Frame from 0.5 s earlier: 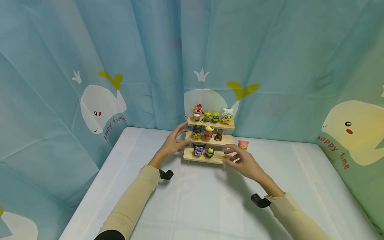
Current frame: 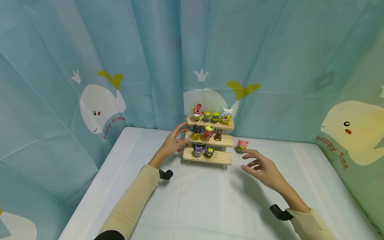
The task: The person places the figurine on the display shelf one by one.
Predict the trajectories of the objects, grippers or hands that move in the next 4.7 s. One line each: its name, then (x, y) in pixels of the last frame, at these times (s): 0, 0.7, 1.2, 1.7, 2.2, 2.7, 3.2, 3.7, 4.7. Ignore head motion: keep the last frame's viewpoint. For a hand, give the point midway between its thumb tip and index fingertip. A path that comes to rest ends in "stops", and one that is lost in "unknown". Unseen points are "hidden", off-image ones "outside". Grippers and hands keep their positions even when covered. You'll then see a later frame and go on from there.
pink and green pig figurine: (242, 146) (242, 146) (242, 146) (241, 145) (241, 145) (242, 146) (244, 147) (249, 148) (257, 158)
right hand: (249, 160) (255, 153) (252, 143) (248, 142) (248, 143) (248, 144) (251, 145) (256, 147) (264, 157)

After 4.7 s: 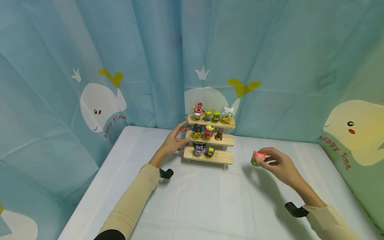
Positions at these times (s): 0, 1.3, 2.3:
pink and green pig figurine: (258, 158) (233, 152) (223, 152)
right hand: (265, 157) (239, 150) (230, 150)

